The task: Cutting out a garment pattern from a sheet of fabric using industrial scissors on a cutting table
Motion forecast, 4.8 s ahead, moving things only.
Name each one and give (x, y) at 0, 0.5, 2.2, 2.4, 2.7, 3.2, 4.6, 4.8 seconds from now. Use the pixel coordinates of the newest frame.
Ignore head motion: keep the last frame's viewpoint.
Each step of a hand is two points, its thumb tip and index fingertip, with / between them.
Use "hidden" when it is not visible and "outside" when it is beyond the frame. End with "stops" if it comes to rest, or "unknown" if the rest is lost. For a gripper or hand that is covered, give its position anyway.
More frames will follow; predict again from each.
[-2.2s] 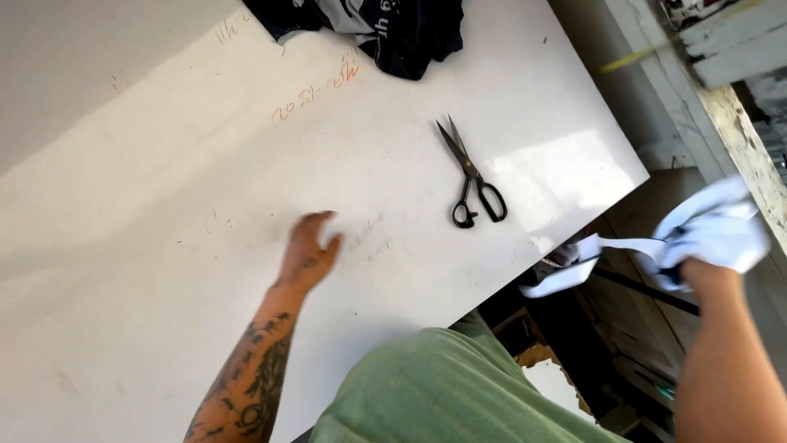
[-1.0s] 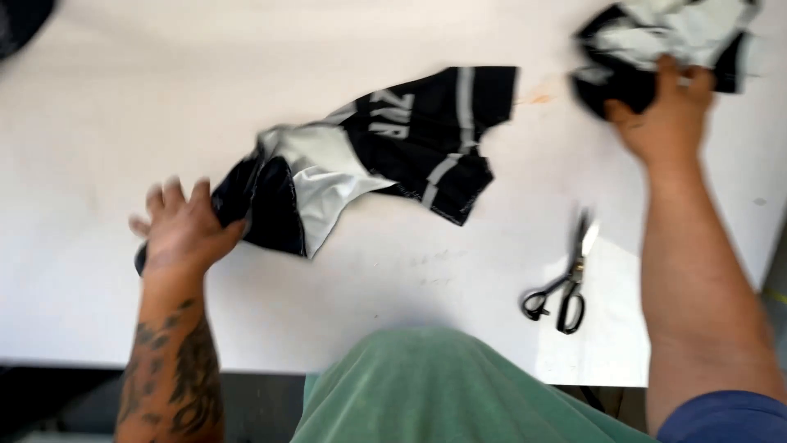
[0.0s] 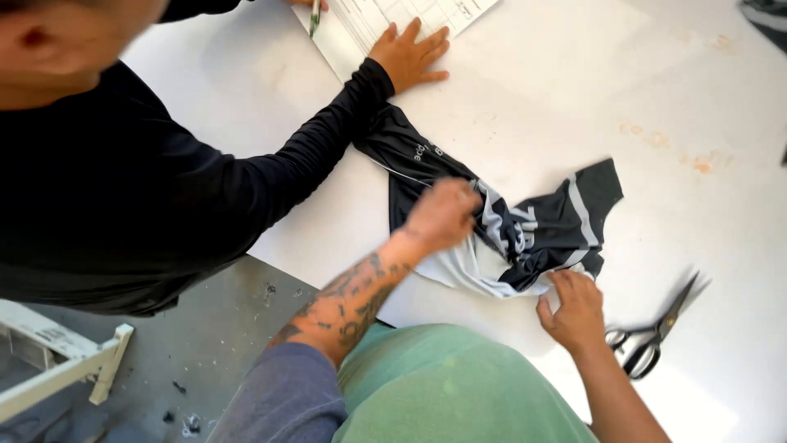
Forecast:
black jersey panel printed ZYRAH 23 with white reverse: (492, 221) (477, 277) (601, 132) (598, 148) (581, 132) (579, 139) stops
black tailor's scissors: (662, 327) (662, 327) (662, 327) (662, 327) (667, 321) (695, 369) (698, 382) (698, 382)
left hand: (472, 222)/(479, 200) (430, 257)/(430, 215) (439, 179)/(463, 159) (418, 188)/(432, 147) (414, 188)/(433, 152) (412, 187)/(432, 152) (378, 193)/(365, 164) (382, 193)/(370, 164)

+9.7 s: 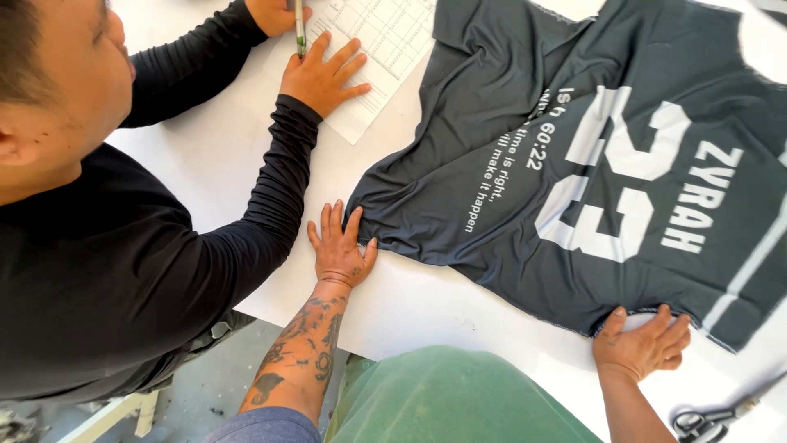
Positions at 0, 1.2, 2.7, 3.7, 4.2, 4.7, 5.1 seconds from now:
black jersey panel printed ZYRAH 23 with white reverse: (584, 166) (582, 144) (607, 163) (576, 151) (562, 158) (592, 164) (603, 170)
black tailor's scissors: (738, 410) (738, 410) (738, 410) (738, 410) outside outside outside
left hand: (373, 241)/(360, 211) (327, 212)/(314, 185) (367, 235)/(355, 223) (345, 240)/(337, 245) (335, 239)/(327, 236) (337, 224)/(316, 221) (338, 237)/(337, 241)
right hand: (621, 309)/(664, 309) (679, 316)/(706, 320) (728, 295)/(733, 301) (740, 318)/(751, 320) (773, 299)/outside (715, 304)/(752, 300) (762, 328)/(771, 329)

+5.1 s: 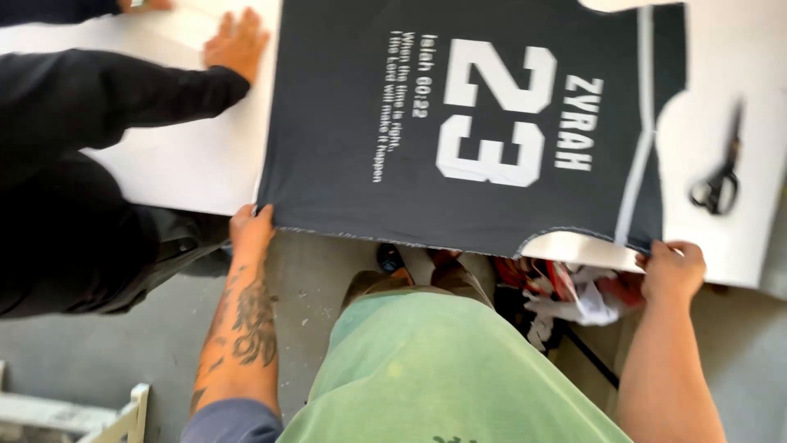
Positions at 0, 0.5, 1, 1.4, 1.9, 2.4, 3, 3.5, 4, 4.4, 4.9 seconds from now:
black jersey panel printed ZYRAH 23 with white reverse: (467, 117) (458, 116) (467, 65) (467, 74) (479, 45) (472, 51) (480, 50) (493, 39) (508, 34) stops
left hand: (268, 207)/(270, 213) (252, 213)/(247, 213) (221, 93)/(229, 81) (281, 29)/(270, 41) outside outside outside (516, 27)/(513, 27) outside outside outside
right hand: (659, 246)/(666, 245) (681, 264)/(660, 250) (750, 151)/(734, 143) (684, 62)/(683, 62) (699, 30)/(697, 30) (687, 29)/(690, 33) (686, 30)/(692, 32) (692, 40)/(706, 26) (688, 44)/(712, 25) (702, 45)/(717, 30) (703, 38)/(715, 24)

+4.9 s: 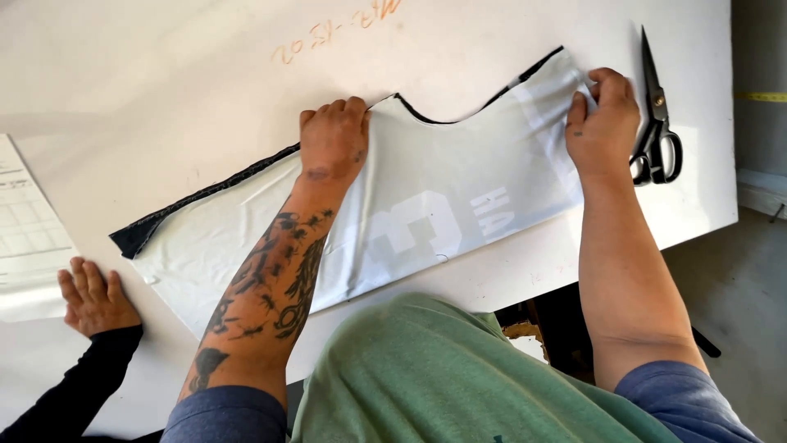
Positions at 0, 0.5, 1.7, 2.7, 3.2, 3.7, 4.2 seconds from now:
black jersey panel printed ZYRAH 23 with white reverse: (369, 203) (368, 211) (316, 224) (327, 264) (335, 258) (323, 260) (325, 268)
left hand: (361, 116)/(354, 120) (378, 115)/(357, 106) (170, 241)/(121, 230) (147, 286)/(122, 276) (164, 285)/(151, 281) (153, 304)/(152, 303) (158, 319)/(157, 315)
right hand: (583, 96)/(592, 75) (363, 204)/(389, 144) (370, 211)/(391, 148) (418, 162)/(419, 152) (399, 138)/(413, 135) (397, 152)/(407, 139) (398, 148)/(394, 144)

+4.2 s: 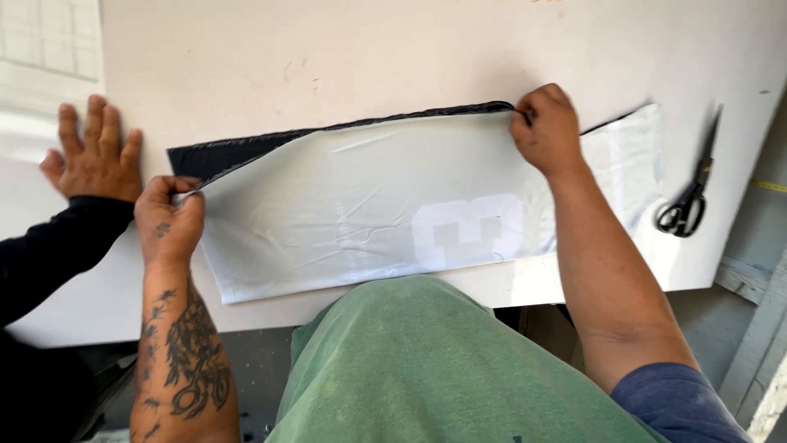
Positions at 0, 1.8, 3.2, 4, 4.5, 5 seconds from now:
black jersey panel printed ZYRAH 23 with white reverse: (406, 203) (400, 188) (430, 190) (473, 188) (516, 198) (537, 204)
left hand: (189, 197)/(191, 191) (185, 155)/(179, 137) (282, 254)/(259, 238) (438, 219)/(441, 203) (583, 164)/(581, 148) (604, 117)/(594, 114)
right hand: (518, 115)/(517, 110) (500, 120)/(510, 101) (522, 209)/(534, 182) (635, 240)/(641, 234) (630, 226)/(637, 227) (634, 222)/(632, 224)

